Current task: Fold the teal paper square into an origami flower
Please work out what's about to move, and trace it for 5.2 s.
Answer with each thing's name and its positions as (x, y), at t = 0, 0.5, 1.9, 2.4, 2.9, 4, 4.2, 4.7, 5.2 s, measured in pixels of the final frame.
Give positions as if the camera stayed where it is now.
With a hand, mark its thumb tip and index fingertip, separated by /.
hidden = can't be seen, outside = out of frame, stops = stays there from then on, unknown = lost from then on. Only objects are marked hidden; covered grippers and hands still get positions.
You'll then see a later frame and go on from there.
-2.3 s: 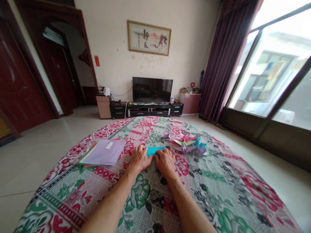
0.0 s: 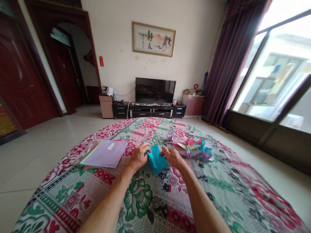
teal paper square: (156, 159) (152, 156) (155, 150) stops
left hand: (146, 153)/(152, 152) (142, 159)/(147, 155) (147, 148)/(147, 141) (147, 152)/(143, 143) (143, 146)/(143, 150) stops
right hand: (163, 148)/(160, 157) (168, 158)/(160, 152) (167, 150)/(166, 149) (166, 151)/(168, 144) (165, 149)/(163, 148) (165, 149)/(166, 144) stops

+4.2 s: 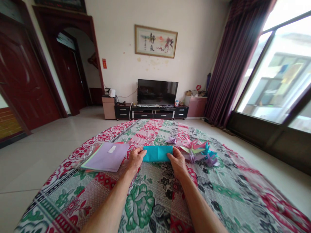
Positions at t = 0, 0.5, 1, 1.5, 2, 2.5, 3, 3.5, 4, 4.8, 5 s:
left hand: (146, 151)/(146, 152) (147, 151)/(147, 152) (147, 151)/(147, 154) (147, 151)/(147, 154) (145, 153)/(146, 156) (145, 155)/(145, 156) (145, 155)/(145, 150) (148, 156)/(148, 160) (155, 161)/(152, 160) (156, 163)/(153, 159) (156, 163)/(153, 158)
right hand: (168, 153)/(168, 147) (168, 153)/(168, 147) (169, 153)/(170, 147) (169, 153)/(170, 147) (170, 155)/(170, 148) (170, 159)/(168, 150) (169, 159)/(167, 151) (166, 158)/(164, 159) (163, 160)/(165, 158) stops

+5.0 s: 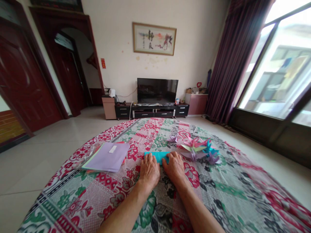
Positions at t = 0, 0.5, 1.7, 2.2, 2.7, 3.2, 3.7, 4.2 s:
left hand: (157, 162)/(154, 157) (157, 162)/(154, 157) (156, 161)/(154, 156) (157, 162)/(154, 156) (156, 161)/(154, 156) (146, 162)/(152, 156) (141, 160)/(151, 155) (148, 158)/(151, 154)
right hand: (165, 158)/(166, 157) (165, 158)/(166, 157) (162, 161)/(163, 159) (177, 162)/(172, 161) (162, 161)/(162, 161) (163, 162)/(162, 161) (170, 161)/(165, 159) (168, 156)/(170, 147)

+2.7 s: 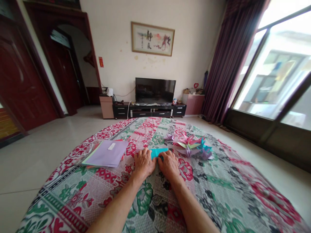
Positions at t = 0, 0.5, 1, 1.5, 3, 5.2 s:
teal paper square: (156, 153) (155, 154) (155, 155) (155, 154) (152, 141) (148, 154)
left hand: (154, 158)/(151, 152) (144, 159)/(150, 153) (139, 157)/(149, 152) (146, 155)/(149, 151) (142, 141)/(142, 143) unknown
right hand: (159, 157)/(159, 157) (160, 158)/(159, 157) (167, 157)/(162, 156) (165, 153)/(167, 145) (162, 145)/(159, 144) (156, 156)/(156, 153)

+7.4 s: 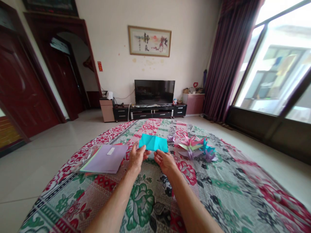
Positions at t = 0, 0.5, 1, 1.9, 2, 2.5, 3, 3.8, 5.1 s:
teal paper square: (154, 143) (154, 143) (154, 143) (154, 145) (154, 145) (153, 147) (155, 151) (155, 150) (139, 140)
left hand: (147, 145)/(141, 141) (150, 148)/(148, 151) (150, 149)/(148, 152) (149, 150)/(149, 153) (149, 150)/(149, 153) (148, 151)/(148, 154) (145, 148)/(148, 149) (146, 146)/(151, 148) (130, 145)/(135, 139)
right hand: (156, 148)/(161, 150) (156, 149)/(160, 149) (157, 149)/(160, 149) (162, 147)/(163, 138) (161, 147)/(161, 140) (157, 150)/(159, 149) (161, 151)/(162, 156) (161, 155)/(160, 158) (152, 150)/(154, 148)

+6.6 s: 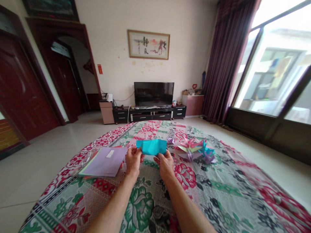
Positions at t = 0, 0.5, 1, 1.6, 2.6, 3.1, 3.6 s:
left hand: (142, 147)/(138, 147) (146, 154)/(147, 150) (150, 158)/(150, 157) (148, 155)/(149, 157) (142, 156)/(143, 157) (145, 148)/(140, 145) (143, 148)/(146, 152)
right hand: (158, 153)/(161, 150) (162, 154)/(163, 150) (160, 152)/(169, 144) (157, 153)/(161, 150) (150, 157)/(152, 157) (153, 154)/(155, 156) (152, 155)/(153, 155)

